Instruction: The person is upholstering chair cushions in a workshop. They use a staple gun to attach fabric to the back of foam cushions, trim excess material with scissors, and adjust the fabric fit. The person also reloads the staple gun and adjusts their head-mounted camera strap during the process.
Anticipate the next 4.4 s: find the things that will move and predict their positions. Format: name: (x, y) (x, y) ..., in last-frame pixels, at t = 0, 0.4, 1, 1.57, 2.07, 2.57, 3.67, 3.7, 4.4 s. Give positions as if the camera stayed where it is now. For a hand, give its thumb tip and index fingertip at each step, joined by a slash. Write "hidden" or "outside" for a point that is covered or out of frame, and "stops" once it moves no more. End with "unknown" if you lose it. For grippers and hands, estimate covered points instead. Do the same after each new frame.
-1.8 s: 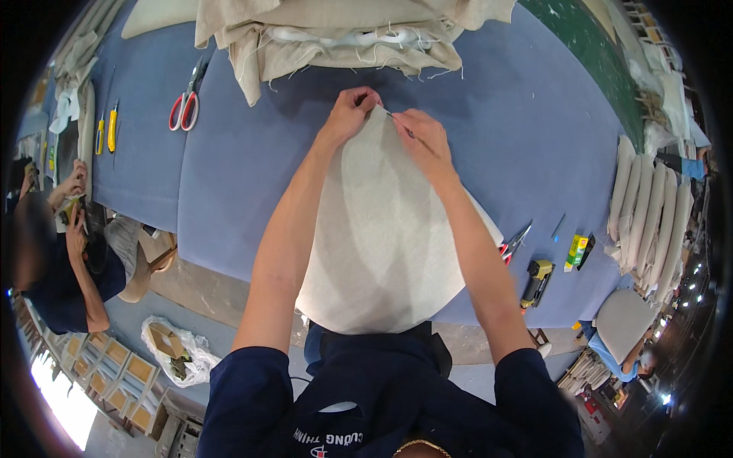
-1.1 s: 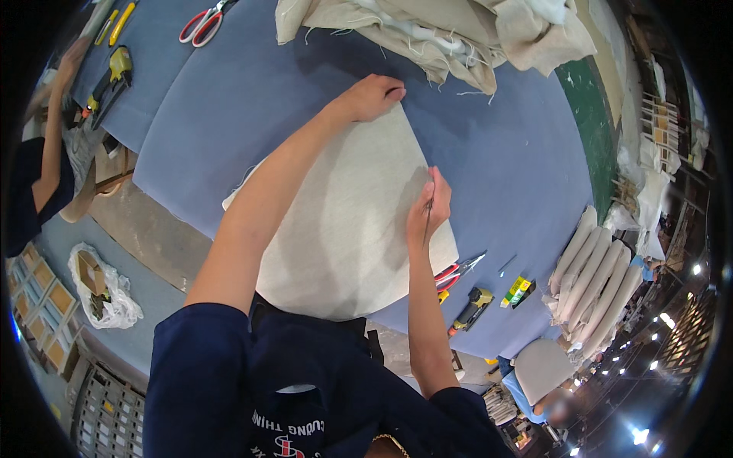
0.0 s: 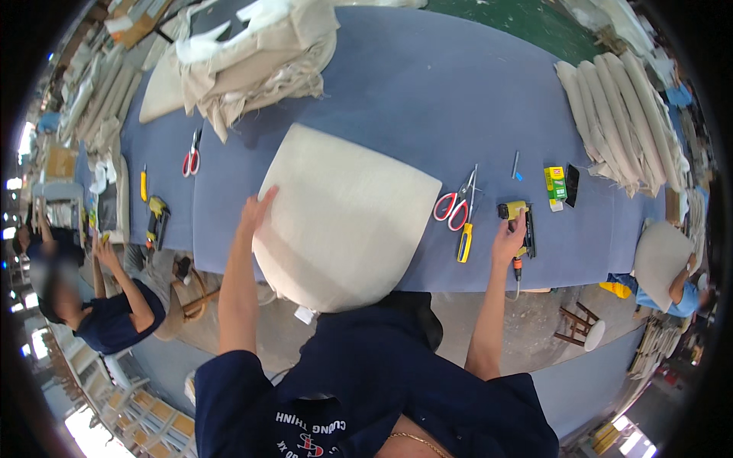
beige fabric-covered seat cushion: (341, 218) (339, 220) (454, 127) (421, 64) stops
left hand: (275, 189)/(262, 197) (269, 225)/(266, 224) (362, 208)/(337, 176) (334, 211)/(327, 194) (379, 296)/(380, 287) (362, 306)/(367, 294) (300, 284)/(306, 293) (298, 285)/(304, 295) (296, 274)/(302, 283)
right hand: (499, 222)/(509, 208) (420, 243)/(409, 247) (572, 212)/(560, 189) (485, 206)/(483, 204) (438, 277)/(437, 273) (399, 304)/(396, 296) (417, 275)/(416, 278) (420, 287)/(417, 290) (424, 317)/(415, 325)

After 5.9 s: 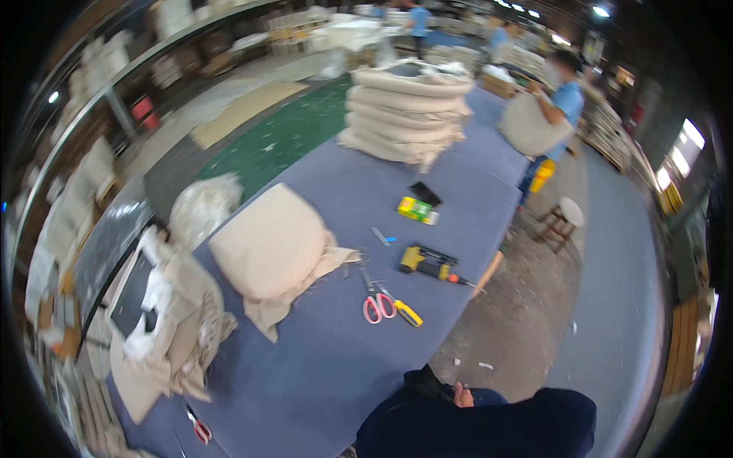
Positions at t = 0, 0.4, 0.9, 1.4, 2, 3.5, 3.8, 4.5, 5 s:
left hand: (335, 411)/(345, 414) (334, 428)/(345, 429) (348, 438)/(356, 440) (342, 422)/(340, 426) (363, 406)/(367, 410) (371, 420)/(379, 414) (380, 430)/(382, 418) (388, 454)/(391, 446) (397, 457)/(394, 451)
right hand: (459, 383)/(459, 396) (461, 381)/(460, 392) (425, 371)/(424, 374) (415, 360)/(416, 360) (407, 357)/(410, 356) (390, 407)/(383, 407) (389, 412)/(380, 409) (411, 424)/(409, 418) (430, 418)/(421, 416)

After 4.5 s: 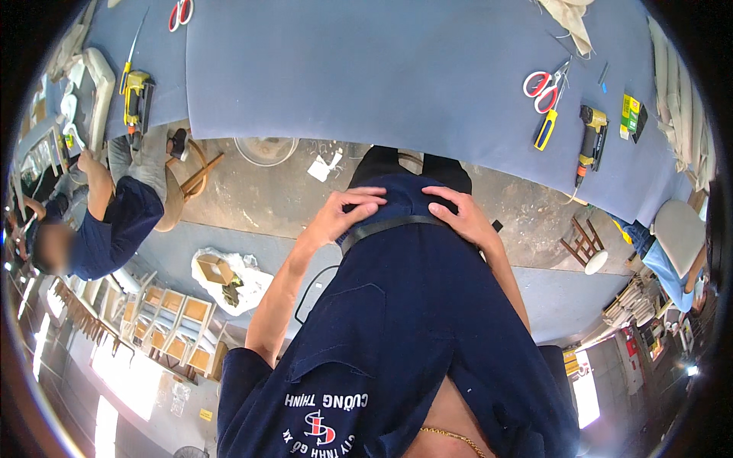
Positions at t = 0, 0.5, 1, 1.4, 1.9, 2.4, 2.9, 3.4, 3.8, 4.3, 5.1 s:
left hand: (374, 205)/(381, 196) (381, 226)/(386, 214) (352, 253)/(349, 236) (355, 256)/(344, 239) (361, 260)/(353, 252) (390, 244)/(393, 220) (493, 215)/(500, 200) (537, 218)/(529, 209) (545, 197)/(541, 182) (540, 188)/(533, 185) (535, 137)/(532, 148)
right hand: (432, 206)/(428, 190) (454, 227)/(449, 213) (472, 274)/(477, 263) (474, 269)/(477, 258) (482, 284)/(482, 277) (501, 273)/(498, 270) (504, 234)/(506, 233) (523, 222)/(517, 213) (530, 218)/(516, 212) (527, 213)/(511, 205) (515, 232)/(515, 219)

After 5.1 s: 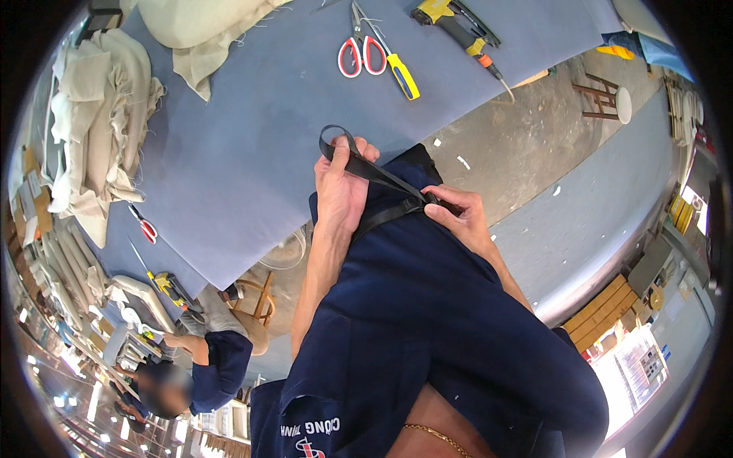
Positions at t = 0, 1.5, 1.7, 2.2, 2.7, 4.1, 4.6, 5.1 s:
beige seat cushion with black backing: (71, 114) (71, 114) (71, 114) (71, 114) (71, 114) (71, 114) (44, 166) (127, 212)
left hand: (340, 136)/(351, 144) (338, 262)/(335, 240) (335, 249)/(334, 235) (359, 210)/(359, 204) (337, 205)/(336, 194) (99, 160)/(71, 165) (87, 140)/(88, 144) (158, 216)/(147, 228)
right hand: (424, 210)/(423, 195) (452, 242)/(449, 238) (456, 240)/(453, 235) (469, 223)/(465, 219) (465, 164)/(456, 161) (321, 156)/(324, 146) (315, 150)/(319, 141) (324, 103)/(320, 107)

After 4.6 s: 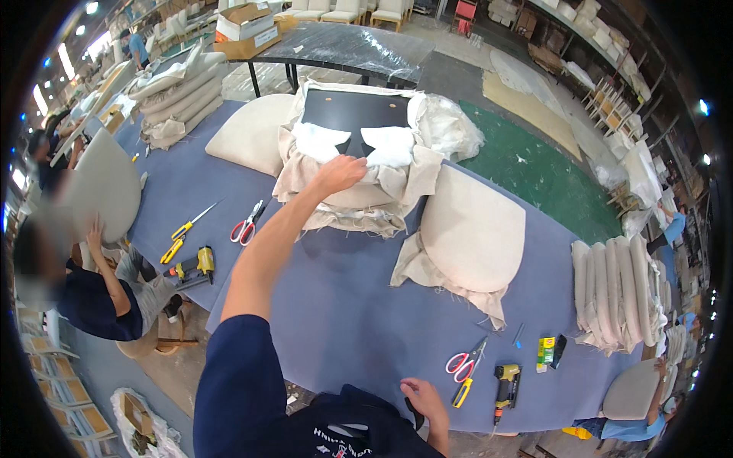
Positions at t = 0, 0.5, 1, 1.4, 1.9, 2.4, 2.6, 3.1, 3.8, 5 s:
beige seat cushion with black backing: (359, 128) (360, 297) (360, 305) (416, 361) outside (468, 438) (470, 431) (472, 413) (439, 392) (548, 430)
long yellow-handled screwdriver: (465, 387) (465, 387) (465, 387) (465, 387) (463, 379) (496, 397) (508, 394) (516, 406) (570, 417) (488, 368)
left hand: (358, 175)/(354, 175) (324, 296)/(311, 286) (312, 272)/(297, 256) (359, 350)/(329, 317) (382, 312)/(375, 276) (438, 379)/(437, 333) (453, 375)/(454, 330) (487, 363)/(484, 321) (532, 351)/(524, 311) (494, 336)/(492, 291)
right hand: (403, 386)/(404, 382) (439, 376)/(427, 372) (418, 381)/(414, 378) (442, 383)/(444, 376) (449, 393)/(459, 389) (481, 418)/(482, 408) (505, 416)/(510, 395) (515, 425)/(528, 409) (562, 441)/(574, 421) (488, 377)/(492, 362)

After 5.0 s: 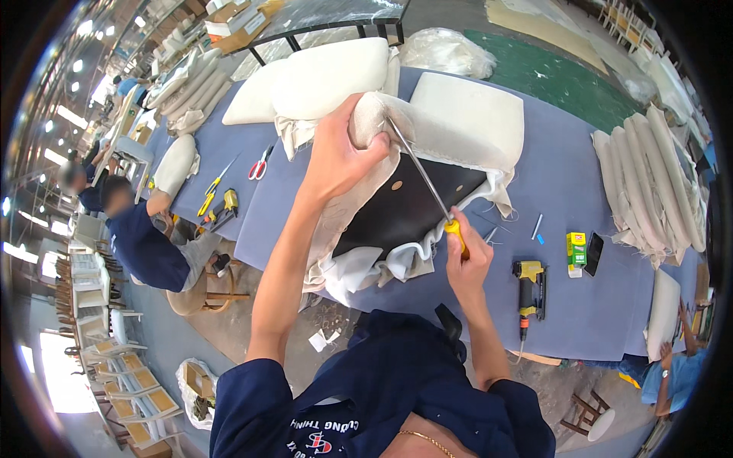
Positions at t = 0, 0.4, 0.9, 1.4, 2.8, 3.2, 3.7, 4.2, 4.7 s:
beige seat cushion with black backing: (401, 192) (397, 195) (411, 185) (428, 192) (428, 202) (431, 203) (434, 199) (427, 195) (428, 193)
long yellow-handled screwdriver: (448, 218) (424, 209) (404, 215) (435, 226) (452, 230) (451, 235) (460, 231) (442, 226) (439, 259)
left hand: (384, 140)/(376, 103) (371, 137)/(363, 106) (367, 138)/(364, 107) (399, 130)/(406, 104) (402, 155)/(417, 125) (423, 150)/(429, 135) (421, 148)/(424, 138) (410, 136)/(407, 129) (421, 137)/(422, 133)
right hand: (452, 231)/(453, 212) (430, 219)/(423, 205) (412, 223)/(389, 221) (435, 237)/(419, 233) (440, 240)/(446, 240) (445, 243)/(442, 241) (454, 238)/(446, 237) (451, 236)/(429, 246) (445, 239)/(426, 285)

